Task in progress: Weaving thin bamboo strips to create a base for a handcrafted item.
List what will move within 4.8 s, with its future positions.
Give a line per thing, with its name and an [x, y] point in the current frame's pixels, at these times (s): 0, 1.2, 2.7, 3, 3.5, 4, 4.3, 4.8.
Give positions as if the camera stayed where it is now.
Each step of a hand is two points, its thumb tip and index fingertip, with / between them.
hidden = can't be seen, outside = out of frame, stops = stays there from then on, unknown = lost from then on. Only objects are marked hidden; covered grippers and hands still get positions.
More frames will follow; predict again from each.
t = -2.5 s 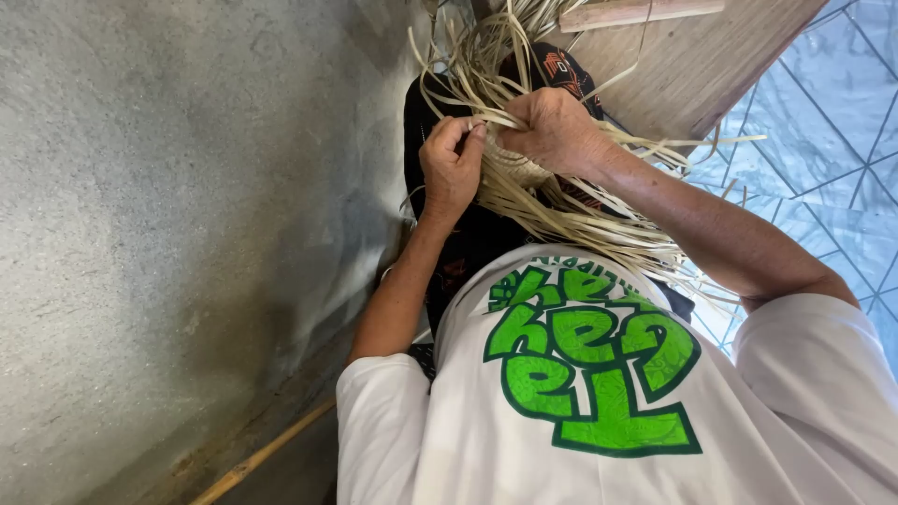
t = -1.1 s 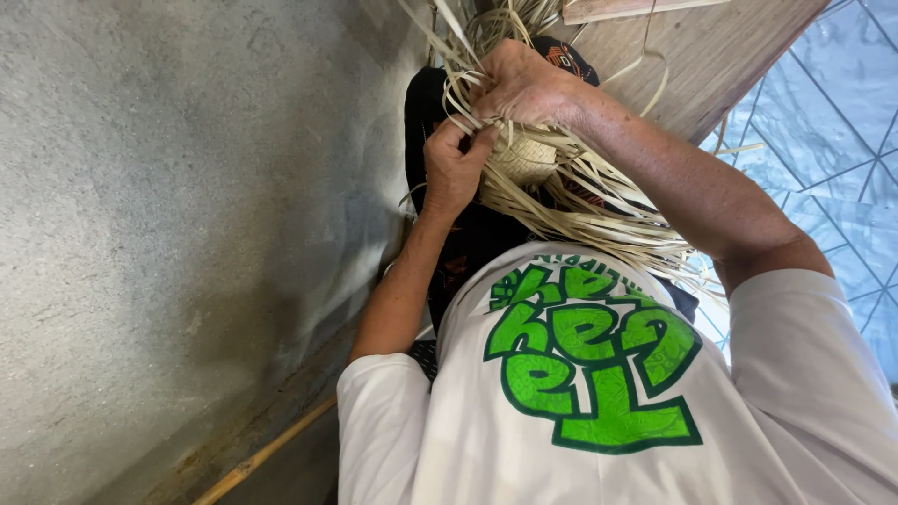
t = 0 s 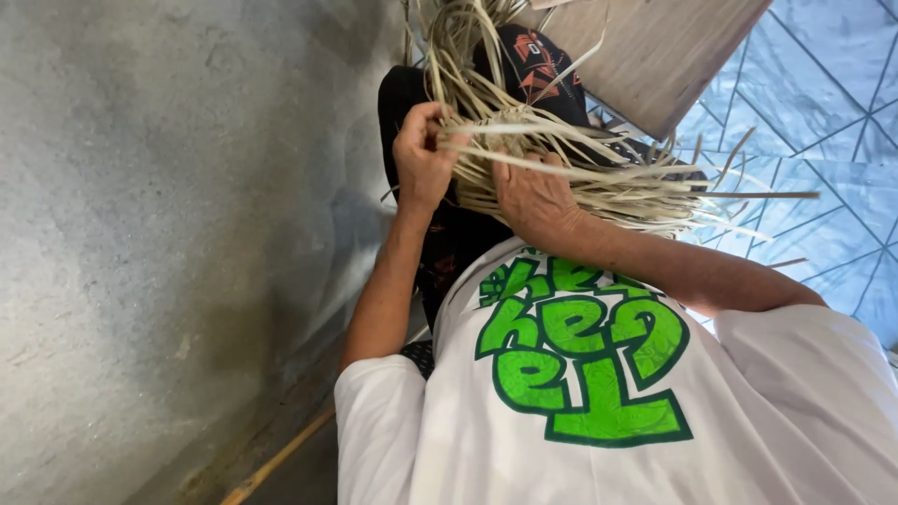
partly woven bamboo base with loose strip ends: [502, 151] [515, 166] [480, 151] stops
flat bamboo scraping stick: [550, 3] outside outside outside [421, 9] [416, 53] [165, 79] [315, 92]
long thin bamboo strips: hidden hidden outside outside outside [430, 62] [417, 99] [492, 48]
left hand: [469, 129]/[452, 114] outside outside outside [449, 90]/[464, 95] [453, 104]/[466, 90] [278, 60]/[285, 44] [377, 127]/[431, 127]
right hand: [511, 187]/[502, 147] [469, 217]/[483, 159] [557, 32]/[564, 22] [599, 15]/[584, 27] [632, 22]/[623, 22] [525, 170]/[527, 177] [606, 147]/[601, 147] [597, 157]/[584, 114]

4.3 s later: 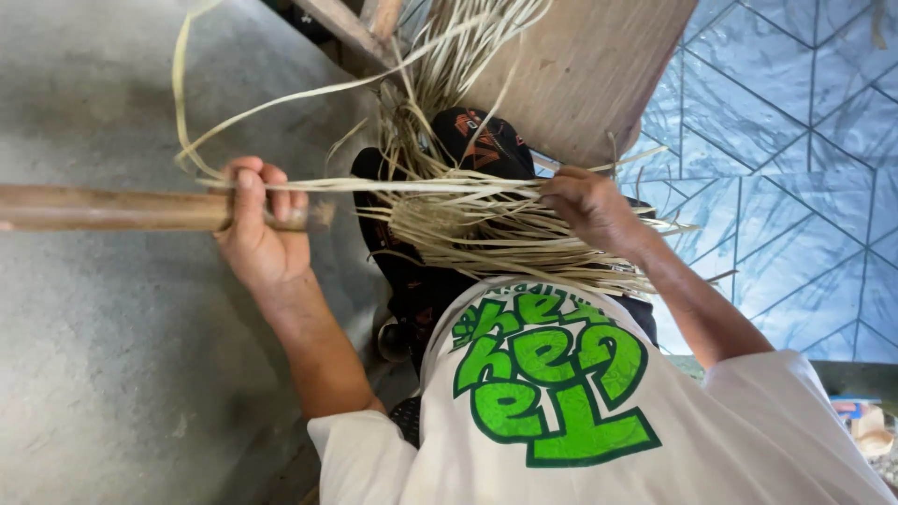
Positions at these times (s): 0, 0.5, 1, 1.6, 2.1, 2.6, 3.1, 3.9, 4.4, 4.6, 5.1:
flat bamboo scraping stick: [147, 210] [249, 206] [545, 156] [557, 146] [555, 146] [439, 96] [345, 185] [271, 157] [518, 159] [539, 147] [394, 107]
long thin bamboo strips: [368, 185] [426, 136] [390, 175] [395, 165] [401, 160] [459, 191] [466, 181] [393, 198] [395, 177] [400, 175] [443, 197]
left hand: [247, 174]/[252, 160] [318, 221]/[371, 210] [542, 197]/[519, 210] [546, 184]/[527, 186] [537, 183]/[526, 195] [454, 122]/[438, 151] [420, 189]/[439, 182] [318, 123]/[333, 130] [516, 205]/[496, 218] [526, 191]/[505, 191] [407, 117]/[401, 155]
right hand: [542, 199]/[538, 200] [531, 210]/[511, 177] [534, 204]/[542, 216] [518, 213]/[533, 229] [509, 212]/[523, 238] [533, 248]/[549, 271] [520, 197]/[520, 215] [470, 251]/[480, 272] [495, 229]/[511, 243] [489, 220]/[503, 241] [519, 245]/[533, 266]

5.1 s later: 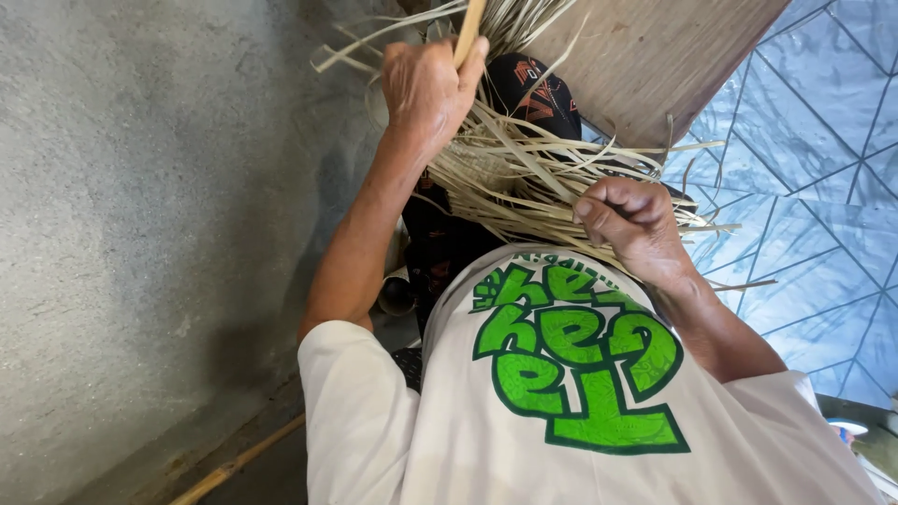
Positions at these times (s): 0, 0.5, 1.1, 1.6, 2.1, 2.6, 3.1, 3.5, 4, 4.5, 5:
flat bamboo scraping stick: [470, 28] [689, 125] [585, 15] [707, 94] [607, 61] [624, 76] [648, 83] [570, 28] [501, 7] [579, 177] outside
long thin bamboo strips: [502, 137] [495, 108] [608, 130] [533, 96] [610, 161] [597, 165] [496, 90] [568, 141] [560, 108] [503, 95] [535, 102]
left hand: [482, 42]/[463, 86] [664, 167]/[630, 181] [600, 39]/[570, 73] [673, 137]/[639, 151] [611, 123]/[574, 135] [624, 134]/[594, 148] [617, 130]/[592, 146] [567, 63]/[539, 88] [524, 22]/[523, 31] [626, 142]/[607, 156] outside/[474, 20]
right hand: [574, 203]/[585, 227] [615, 189]/[622, 218] [700, 222]/[696, 236] [657, 174]/[655, 187] [654, 182]/[650, 200] [598, 176]/[601, 203] [581, 174]/[587, 209] [612, 188]/[608, 212] [634, 165]/[624, 184] [617, 150]/[620, 170] [599, 186]/[594, 213]

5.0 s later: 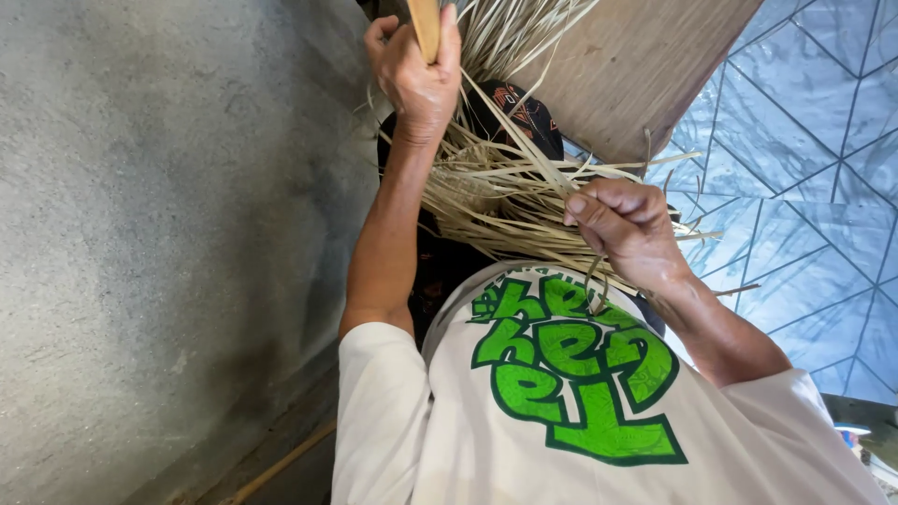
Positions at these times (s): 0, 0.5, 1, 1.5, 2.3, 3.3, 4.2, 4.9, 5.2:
flat bamboo scraping stick: [425, 28] [646, 111] [596, 70] [503, 32] [439, 36] [568, 83] [576, 203] [432, 40] [613, 105]
long thin bamboo strips: [508, 126] [490, 121] [578, 169] [561, 129] [495, 124] [443, 97] [496, 131] [517, 133] [459, 90]
left hand: [450, 13]/[447, 54] [638, 170]/[587, 188] [600, 102]/[576, 128] [510, 57]/[500, 90] [458, 38]/[442, 76] [565, 116]/[538, 136] [605, 193]/[605, 179] [454, 22]/[442, 55] [602, 146]/[559, 169]
right hand: [574, 203]/[571, 228] [609, 185]/[620, 213] [595, 208]/[617, 242] [669, 187]/[662, 180] [592, 192]/[585, 200] [578, 196]/[572, 213] [598, 189]/[602, 204] [582, 215]/[574, 225] [586, 205]/[588, 221]

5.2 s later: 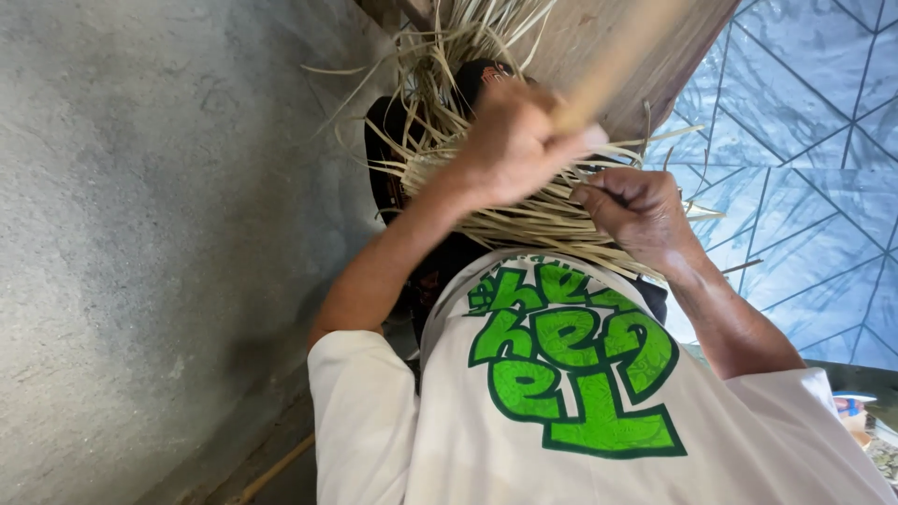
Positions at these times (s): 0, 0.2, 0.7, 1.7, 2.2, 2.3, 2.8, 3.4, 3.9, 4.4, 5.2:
flat bamboo scraping stick: [600, 81] [675, 134] [567, 42] [629, 80] [567, 49] [543, 42] [392, 12] [509, 89] [401, 11] [615, 94] [553, 102]
long thin bamboo strips: [438, 73] [503, 71] [569, 141] [458, 85] [545, 145] [538, 141] [503, 114] [390, 92] [481, 129] [454, 100] [569, 152]
left hand: [591, 127]/[547, 153] [658, 182]/[602, 199] [561, 75]/[540, 102] [601, 122]/[571, 139] [556, 90]/[532, 110] [534, 72]/[509, 92] [412, 17]/[396, 51] [516, 75]/[511, 104] [426, 10]/[419, 34] [588, 134]/[568, 137] [554, 113]/[544, 128]
right hand: [578, 189]/[580, 206] [605, 198]/[603, 219] [613, 200]/[606, 208] [574, 164]/[574, 187] [560, 173]/[563, 199] [561, 177]/[559, 202] [582, 187]/[578, 208] [567, 163]/[559, 185] [559, 206]/[563, 229] [563, 179]/[574, 208] [586, 175]/[580, 197]

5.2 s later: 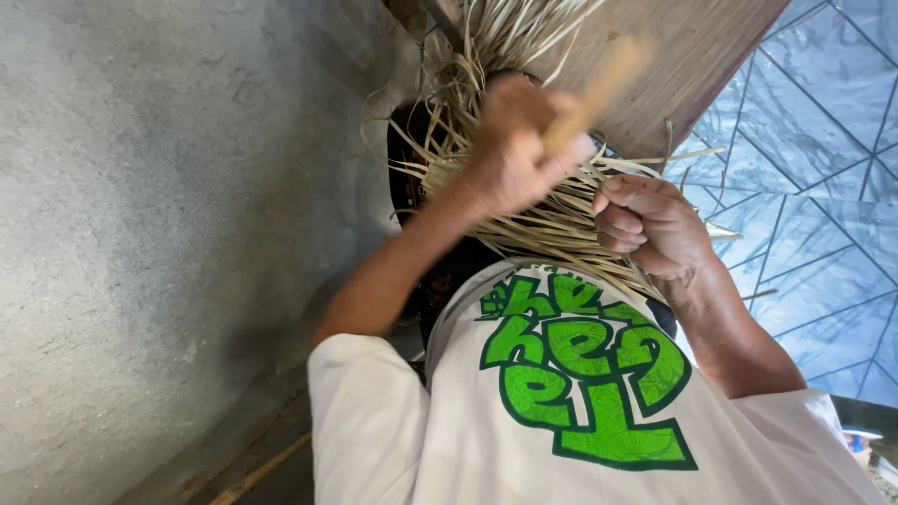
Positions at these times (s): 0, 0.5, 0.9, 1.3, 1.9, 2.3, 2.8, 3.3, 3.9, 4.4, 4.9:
flat bamboo scraping stick: [582, 109] [518, 38] [560, 53] [671, 118] [579, 58] [623, 81] [546, 28] [400, 35] [465, 37] [460, 26] [630, 75]
long thin bamboo strips: [592, 160] [560, 135] [566, 157] [503, 91] [576, 132] [470, 82] [546, 123] [555, 95] [528, 121] [540, 116] [476, 76]
left hand: [582, 120]/[571, 135] [536, 41]/[530, 61] [570, 83]/[550, 88] [631, 145]/[606, 155] [565, 82]/[539, 104] [593, 111]/[562, 131] [547, 39]/[522, 59] [434, 32]/[447, 72] [497, 32]/[491, 72] [489, 16]/[484, 50] [600, 101]/[574, 114]
right hand: [608, 185]/[600, 206] [601, 197]/[595, 220] [587, 196]/[595, 220] [595, 185]/[607, 215] [611, 173]/[617, 124] [569, 156]/[567, 182] [571, 162]/[566, 187] [606, 171]/[596, 187] [561, 169]/[554, 192] [574, 170]/[571, 192] [575, 154]/[597, 189]

